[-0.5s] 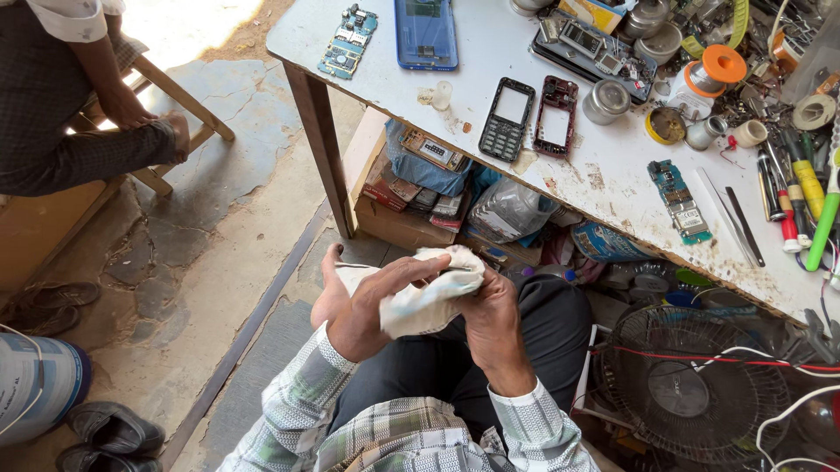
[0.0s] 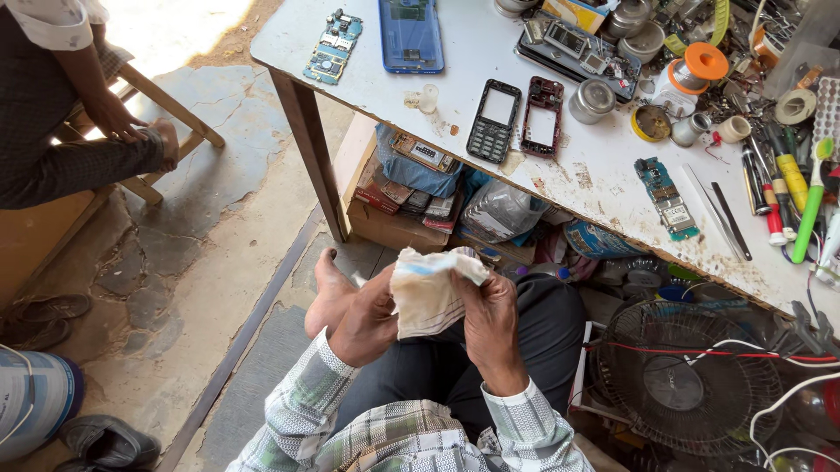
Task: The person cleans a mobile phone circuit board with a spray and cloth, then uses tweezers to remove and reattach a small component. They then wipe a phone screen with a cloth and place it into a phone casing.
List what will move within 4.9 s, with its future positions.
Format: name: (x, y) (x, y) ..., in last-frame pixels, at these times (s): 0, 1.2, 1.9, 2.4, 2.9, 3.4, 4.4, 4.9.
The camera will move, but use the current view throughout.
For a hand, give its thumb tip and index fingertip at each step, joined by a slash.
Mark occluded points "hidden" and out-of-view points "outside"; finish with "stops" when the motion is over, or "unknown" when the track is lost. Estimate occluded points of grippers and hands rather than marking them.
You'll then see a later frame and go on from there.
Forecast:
white cleaning cloth: (430, 288) (464, 301) (457, 330) (453, 333) (463, 328) (487, 317) outside outside
small phone LCD screen: hidden (429, 275) (441, 277) (458, 296) (460, 292) (456, 293) (492, 273) (518, 277)
left hand: (430, 317)/(427, 258) (424, 305)/(420, 242) (438, 309)/(431, 245) (448, 319)/(451, 266) (450, 322)/(455, 265) (447, 312)/(448, 258) (482, 306)/(477, 240) (504, 293)/(509, 251)
right hand: (450, 277)/(443, 265) (504, 291)/(505, 265) (492, 327)/(482, 303) (473, 345)/(451, 320) (474, 340)/(461, 323) (508, 340)/(493, 323) outside (528, 299)/(542, 291)

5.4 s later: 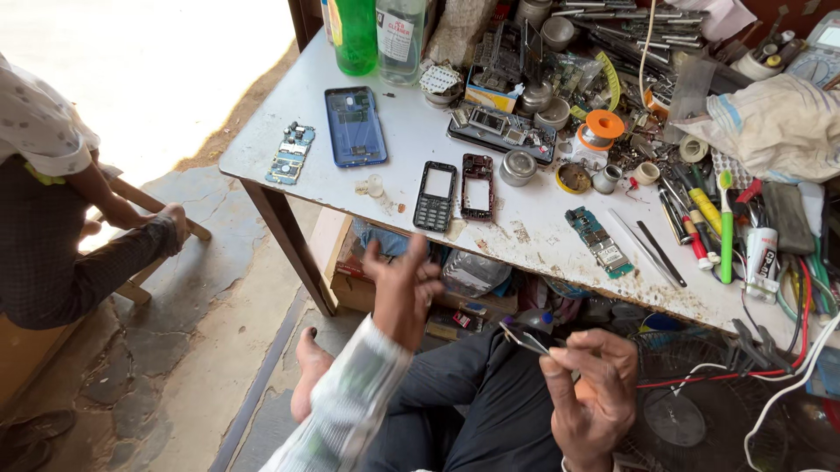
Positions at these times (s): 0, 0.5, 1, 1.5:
small phone LCD screen: (525, 341) (519, 343) (450, 296) (447, 294)
black phone front casing with keypad: (434, 197) (425, 224) (426, 336) (421, 341)
left hand: (421, 241)/(381, 243) (420, 238)/(375, 224) (423, 353)/(419, 316) (420, 344)/(420, 321)
right hand: (544, 360)/(557, 353) (546, 358)/(547, 350) (466, 308)/(465, 306) (452, 314)/(456, 309)

